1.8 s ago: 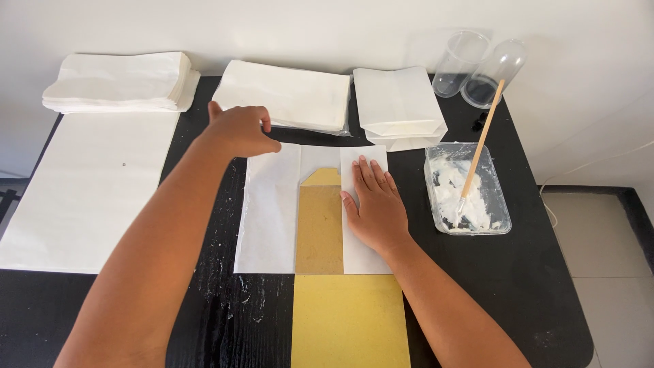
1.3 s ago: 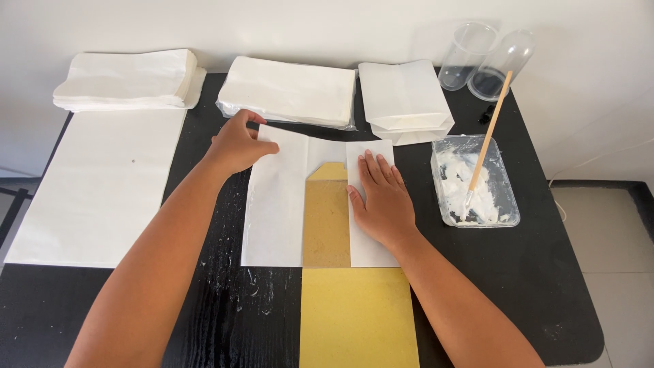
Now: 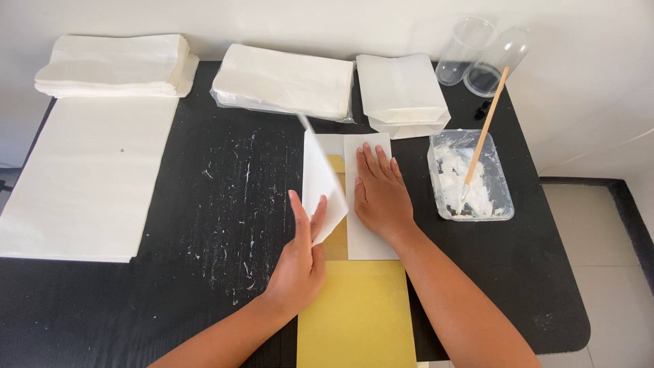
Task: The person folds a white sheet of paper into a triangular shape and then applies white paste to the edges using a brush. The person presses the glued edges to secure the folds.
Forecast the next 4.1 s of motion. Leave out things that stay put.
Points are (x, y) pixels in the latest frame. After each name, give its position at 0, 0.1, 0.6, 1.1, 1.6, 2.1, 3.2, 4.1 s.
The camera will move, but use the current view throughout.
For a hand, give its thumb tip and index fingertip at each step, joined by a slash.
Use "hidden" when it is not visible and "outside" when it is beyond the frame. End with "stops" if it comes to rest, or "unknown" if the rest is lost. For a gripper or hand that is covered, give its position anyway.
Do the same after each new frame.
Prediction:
white paper sheet: (325, 192) (333, 189) (343, 195) (347, 194) (354, 194) (355, 199) (332, 199) (327, 198)
left hand: (314, 247)/(292, 194) (315, 246)/(297, 191) (324, 252)/(331, 209) (354, 283)/(354, 245) (355, 210)/(355, 182) (361, 179)/(357, 151) (338, 214)/(332, 181) (345, 261)/(336, 221)
right hand: (360, 180)/(359, 150) (362, 180)/(360, 149) (372, 185)/(363, 149) (369, 187)/(363, 149) (364, 172)/(363, 150) (369, 168)/(364, 149) (354, 183)/(349, 158) (355, 184)/(351, 161)

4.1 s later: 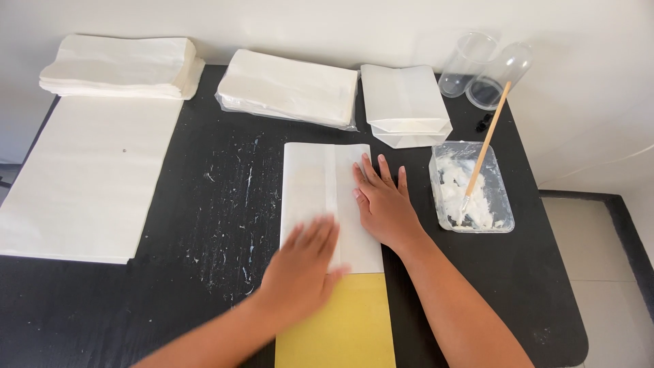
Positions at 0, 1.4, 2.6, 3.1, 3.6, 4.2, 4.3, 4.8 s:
yellow cardboard template: (342, 305) (342, 305) (342, 305) (342, 305) (342, 305) (342, 305) (342, 305) (321, 295)
left hand: (345, 269)/(337, 229) (344, 233)/(343, 191) (343, 364)/(346, 309) (309, 269)/(315, 278) (342, 182)/(335, 154) (347, 280)/(337, 246) (318, 220)/(310, 189) (307, 183)/(302, 165)
right hand: (357, 192)/(354, 168) (359, 190)/(353, 166) (362, 191)/(355, 167) (355, 190)/(356, 170) (351, 180)/(353, 160) (355, 180)/(361, 175) (350, 191)/(360, 175) (351, 178)/(357, 164)

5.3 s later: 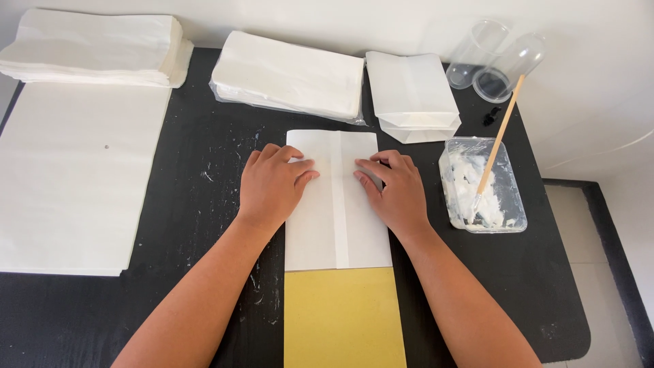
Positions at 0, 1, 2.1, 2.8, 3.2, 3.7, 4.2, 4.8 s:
white paper sheet: (335, 198) (336, 198) (336, 204) (338, 210) (339, 208) (342, 211) (351, 218) (348, 213)
left hand: (311, 171)/(310, 165) (310, 179)/(300, 164) (309, 178)/(316, 167) (335, 207)/(346, 179) (314, 187)/(323, 191) (335, 204)/(327, 203) (370, 196)/(344, 200) (367, 190)/(355, 200)
right hand: (359, 175)/(360, 165) (354, 177)/(363, 162) (363, 181)/(357, 167) (366, 202)/(352, 177) (366, 204)/(353, 177) (364, 204)/(353, 180) (373, 199)/(359, 172) (366, 205)/(362, 167)

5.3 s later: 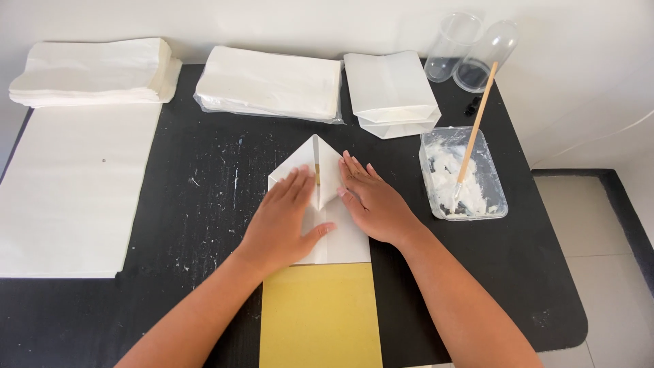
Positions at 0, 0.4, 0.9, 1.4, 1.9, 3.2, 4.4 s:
left hand: (336, 224)/(313, 178) (331, 231)/(319, 195) (308, 193)/(310, 179) (332, 219)/(332, 150) (331, 222)/(334, 153) (307, 194)/(307, 176) (308, 226)/(319, 205)
right hand: (342, 193)/(338, 165) (317, 194)/(337, 161) (309, 212)/(336, 162) (320, 200)/(337, 163) (324, 199)/(344, 157) (324, 199)/(345, 160) (352, 195)/(344, 162)

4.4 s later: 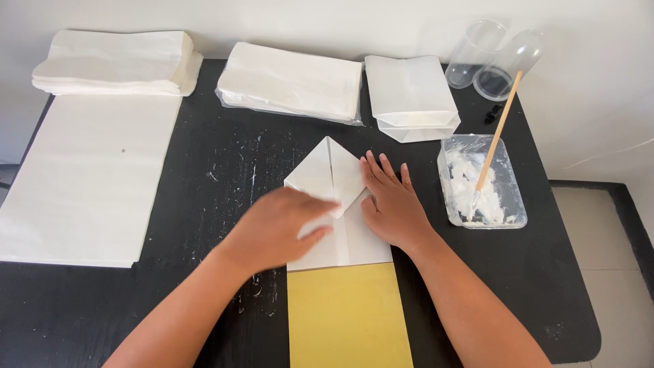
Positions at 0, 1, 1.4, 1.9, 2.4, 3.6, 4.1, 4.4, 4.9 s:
white paper sheet: (337, 202) (333, 203) (334, 207) (338, 220) (339, 248) (342, 238) (342, 219) (349, 220) (354, 224)
yellow cardboard template: (345, 302) (345, 302) (346, 301) (355, 312) (329, 335) (336, 326) (353, 318) (360, 318) (372, 321)
left hand: (327, 227)/(338, 206) (319, 209)/(331, 192) (323, 211)/(332, 194) (334, 228)/(337, 192) (339, 231)/(337, 220) (332, 210)/(317, 176) (330, 190)/(313, 179) (332, 202)/(320, 189) (334, 207)/(322, 198)
right hand: (369, 198)/(362, 164) (337, 217)/(332, 212) (339, 211)/(334, 207) (341, 225)/(336, 227) (345, 219)/(339, 219) (343, 205)/(365, 186) (340, 197)/(365, 157) (347, 194)/(366, 179) (350, 193)/(372, 188)

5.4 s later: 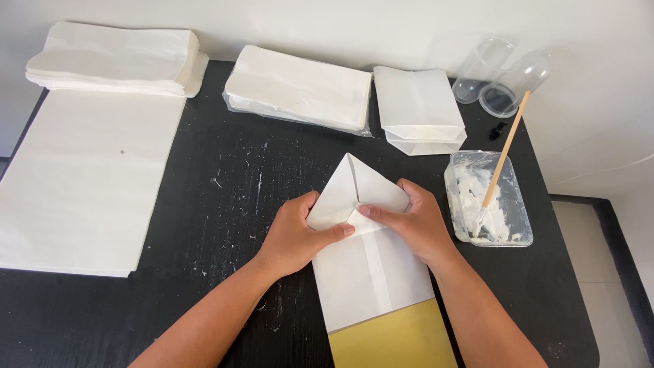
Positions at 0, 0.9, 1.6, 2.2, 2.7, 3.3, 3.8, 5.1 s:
white paper sheet: (366, 245) (366, 240) (354, 268) (343, 285) (357, 267) (358, 267) (354, 272) (361, 264)
yellow cardboard template: (391, 340) (394, 336) (409, 349) (414, 351) (408, 350) (403, 348) (400, 351) (395, 345)
left hand: (350, 231)/(336, 221) (344, 225)/(329, 217) (344, 220)/(336, 223) (332, 219)/(340, 215) (321, 211)/(330, 205) (321, 219)/(333, 204) (328, 221)/(345, 206) (343, 233)/(343, 201)
right hand: (361, 208)/(381, 203) (374, 208)/(378, 194) (343, 234)/(361, 225) (329, 255)/(344, 243) (345, 235)/(362, 224) (346, 229)/(362, 221) (340, 233)/(356, 225) (351, 224)/(369, 213)

